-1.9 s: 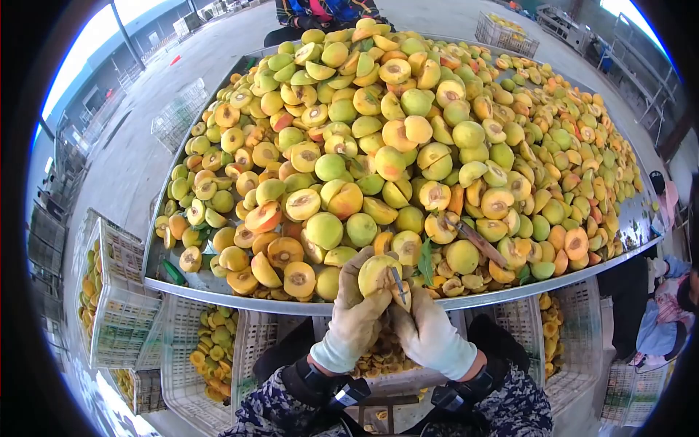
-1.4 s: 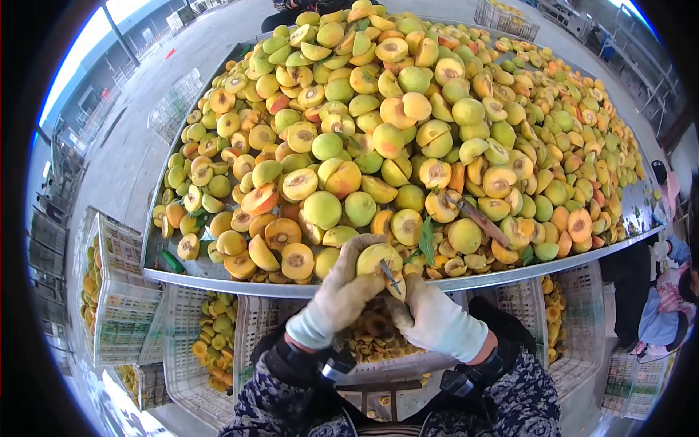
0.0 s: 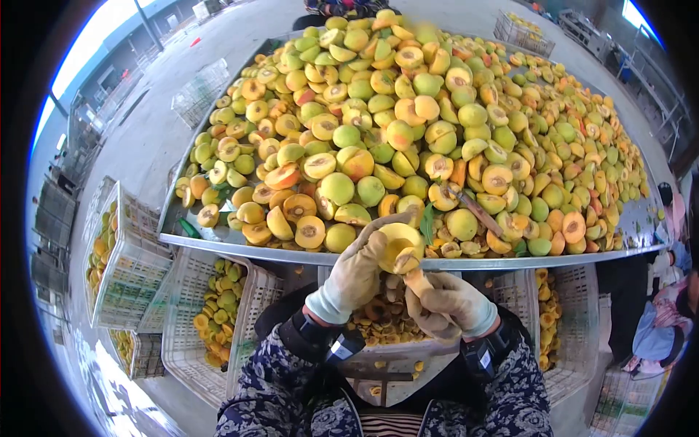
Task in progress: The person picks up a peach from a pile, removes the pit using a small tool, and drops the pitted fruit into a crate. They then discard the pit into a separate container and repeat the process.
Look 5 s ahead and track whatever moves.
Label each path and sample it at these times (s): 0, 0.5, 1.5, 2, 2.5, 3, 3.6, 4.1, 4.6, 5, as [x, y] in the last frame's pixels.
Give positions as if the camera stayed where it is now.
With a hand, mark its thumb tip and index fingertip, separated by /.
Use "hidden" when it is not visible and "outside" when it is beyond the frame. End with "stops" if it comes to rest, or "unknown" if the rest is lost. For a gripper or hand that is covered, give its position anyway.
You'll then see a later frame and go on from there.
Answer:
yellow peach half: [280, 223] [280, 223] [393, 234] [383, 242] [377, 227] [391, 233] [384, 234] [386, 236] [389, 229] [386, 243]
pitting tool with light wooden handle: [415, 280] [422, 328] [418, 242] [394, 252] [415, 237] [444, 211] [403, 243] [399, 245] [400, 243] [393, 260]
left hand: [384, 238]/[398, 218] [258, 245]/[242, 232] [394, 238]/[389, 202] [377, 248]/[379, 210] [377, 229]/[377, 195] [394, 239]/[383, 200] [388, 241]/[374, 200] [384, 250]/[380, 205] [385, 233]/[374, 195] [381, 243]/[392, 214]
right hand: [431, 290]/[413, 307] [427, 342]/[432, 327] [412, 257]/[421, 253] [393, 270]/[405, 260] [400, 253]/[405, 247] [427, 221]/[426, 217] [399, 263]/[404, 252] [395, 266]/[405, 252] [391, 262]/[399, 254] [385, 272]/[387, 273]

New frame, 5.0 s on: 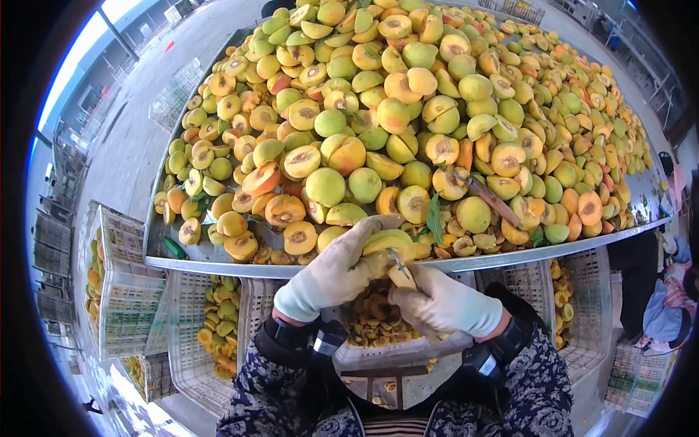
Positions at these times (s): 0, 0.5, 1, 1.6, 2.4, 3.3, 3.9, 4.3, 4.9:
yellow peach half: [300, 237] [300, 237] [300, 237] [300, 237] [301, 239] [412, 244] [379, 260] [383, 250] [389, 258]
pitting tool with light wooden handle: [401, 274] [401, 268] [409, 280] [418, 280] [432, 306] [431, 252] [393, 274] [400, 268] [402, 279]
left hand: [385, 256]/[394, 218] [386, 249]/[381, 207] [392, 256]/[388, 213] [369, 241]/[392, 211] [293, 238]/[274, 239] [399, 248]/[407, 216] [360, 235]/[371, 212] [379, 258]/[373, 218] [385, 262]/[395, 228]
right hand: [393, 292]/[394, 289] [393, 290]/[396, 293] [399, 304]/[395, 306] [409, 310]/[409, 302] [439, 316]/[449, 303] [426, 270]/[428, 259] [393, 293]/[406, 274] [398, 289]/[411, 274] [401, 300]/[406, 281]

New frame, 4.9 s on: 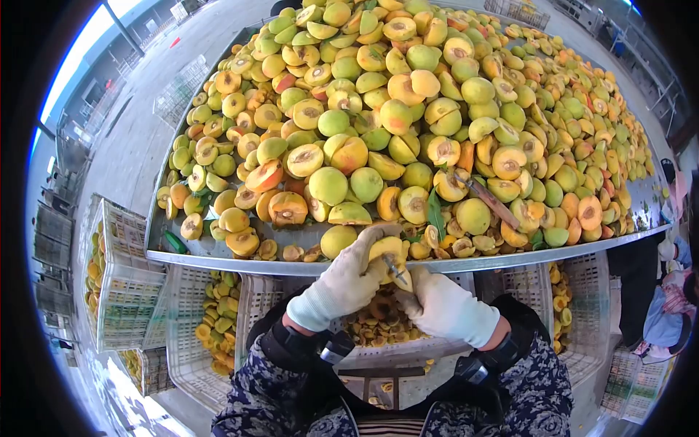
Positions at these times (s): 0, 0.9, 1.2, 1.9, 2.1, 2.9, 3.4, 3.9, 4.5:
yellow peach half: [388, 257] [399, 252] [401, 246] hidden hidden hidden hidden hidden hidden
golden peach half: [242, 241] [242, 241] [242, 241] [242, 241] [246, 243] [350, 246] [430, 255] [406, 230] [397, 239]
pitting tool with light wooden handle: [401, 277] [416, 277] [412, 277] [424, 336] [420, 324] [426, 270] [484, 234] [432, 247] [413, 260]
left hand: [384, 260]/[394, 227] [395, 260]/[402, 220] [400, 253]/[401, 218] [202, 288]/[187, 274] [237, 239]/[225, 245] [352, 253]/[342, 214] [433, 267]/[419, 230] [413, 253]/[398, 199] [395, 258]/[390, 209]
right hand: [399, 298]/[405, 280] [408, 302]/[405, 289] [407, 299]/[403, 297] [418, 353]/[429, 337] [417, 339]/[430, 324] [414, 283]/[423, 277] [466, 245]/[464, 234] [425, 271]/[426, 260] [410, 280]/[419, 267]

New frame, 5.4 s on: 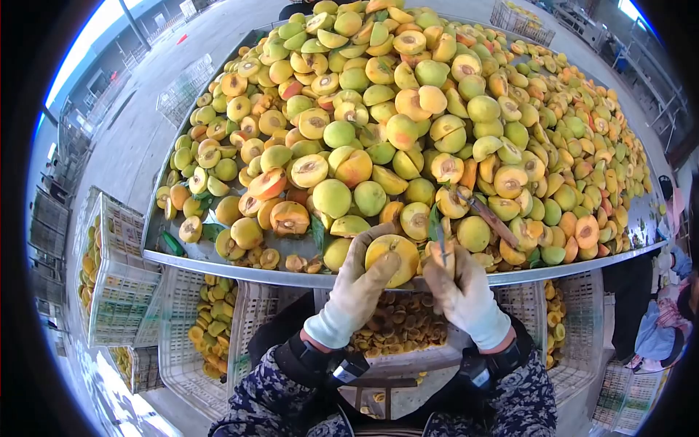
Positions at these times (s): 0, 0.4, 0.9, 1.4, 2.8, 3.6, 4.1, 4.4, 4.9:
golden peach half: [391, 260] [396, 258] [396, 257] [393, 257] [392, 259] [403, 260] [408, 253] [397, 303] [362, 381]
pitting tool with light wooden handle: [441, 252] [411, 272] [452, 249] [441, 251] [401, 283] [410, 288] [415, 288] [398, 335] [441, 378]
left hand: [394, 258]/[389, 228] [395, 277]/[386, 229] [394, 271]/[395, 225] [390, 276]/[392, 230] [386, 270]/[392, 235] [395, 267]/[398, 231] [380, 249]/[398, 218] [384, 306]/[398, 269] [362, 384]/[355, 354]
right hand: [426, 271]/[433, 263] [405, 289]/[423, 280] [425, 257]/[427, 251] [423, 267]/[422, 256] [396, 300]/[403, 287] [409, 297]/[397, 315] [422, 311]/[404, 315] [403, 358]/[388, 354] [423, 400]/[417, 384]

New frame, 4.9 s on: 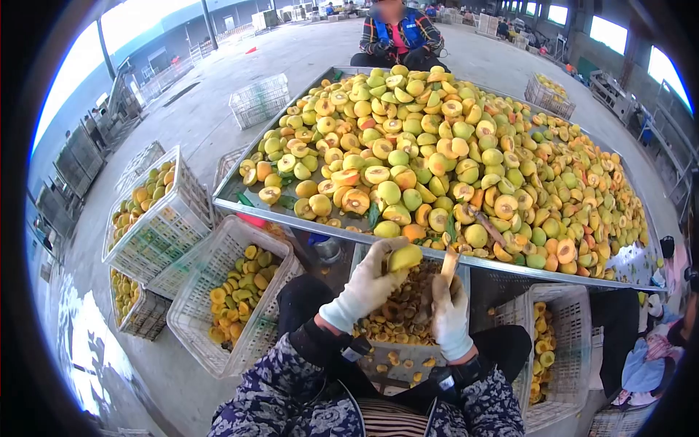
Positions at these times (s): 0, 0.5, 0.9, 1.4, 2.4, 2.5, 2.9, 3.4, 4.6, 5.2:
golden peach half: [404, 258] [315, 251] hidden hidden hidden hidden hidden hidden hidden hidden
orange peach half with leaf: [355, 202] [355, 202] [355, 202] [389, 209] [407, 209] [409, 209] [410, 204] [429, 223] [413, 221] [416, 220]
pitting tool with light wooden handle: [449, 265] [451, 270] [438, 250] [437, 235] [454, 222] stops
pitting tool with dark brown handle: [488, 227] [488, 227] [488, 227] [488, 227] [438, 235] [434, 233] [426, 233] [465, 216] [429, 234] [424, 237]
left hand: [401, 270]/[404, 239] [297, 244]/[311, 236] [343, 203]/[342, 180] [390, 203]/[387, 196] [400, 195]/[406, 187] [402, 197]/[408, 187] [410, 197]/[410, 182] [424, 214]/[427, 200] [423, 224]/[411, 197] [420, 223]/[419, 198]
right hand: [438, 277]/[432, 282] [437, 278]/[438, 279] [430, 258]/[431, 261] [432, 241]/[433, 245] [431, 236]/[433, 234] [428, 234]/[431, 231] [423, 230]/[421, 239] [460, 210]/[454, 211] [424, 237]/[431, 235] [422, 238]/[431, 237]

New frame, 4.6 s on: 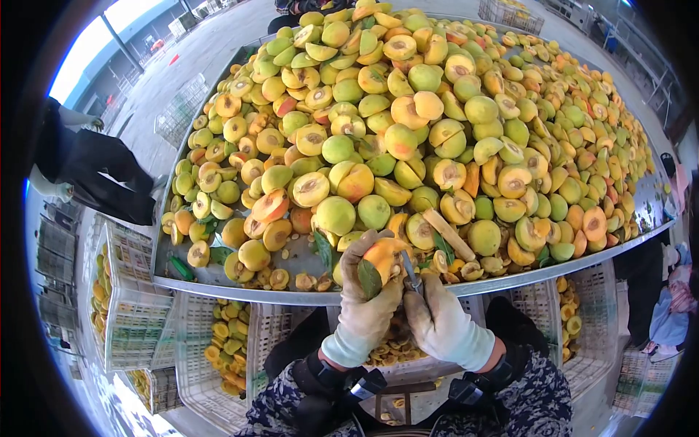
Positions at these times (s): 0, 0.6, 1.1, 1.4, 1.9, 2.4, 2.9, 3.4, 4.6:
orange peach half with leaf: [382, 262] [389, 263] [391, 255] [387, 260] [380, 254] [392, 259] [320, 283] [196, 360] hidden
yellow peach half: [276, 234] [276, 234] [276, 234] [276, 234] [276, 234] [276, 234] [276, 234] [276, 234] [386, 281]
pitting tool with light wooden handle: [447, 233] [447, 233] [447, 233] [447, 233] [447, 233] [447, 233] [447, 233] [441, 223] [441, 299]
pitting tool with dark brown handle: [413, 284] [405, 289] [414, 276] [408, 286] [406, 280] [413, 285] [501, 235] [509, 239] [509, 239]
left hand: [400, 278]/[368, 234] [394, 284]/[382, 232] [393, 270]/[374, 229] [384, 276]/[385, 236] [380, 269]/[374, 226] [387, 268]/[388, 228] [335, 294]/[337, 253] [197, 362]/[190, 349] [349, 267]/[397, 261]
right hand: [406, 303]/[416, 295] [403, 304]/[417, 292] [406, 293]/[416, 295] [399, 302]/[409, 311] [397, 301]/[408, 309] [407, 308]/[406, 317] [499, 254]/[511, 246] [456, 237]/[462, 222] [431, 318]/[437, 301]

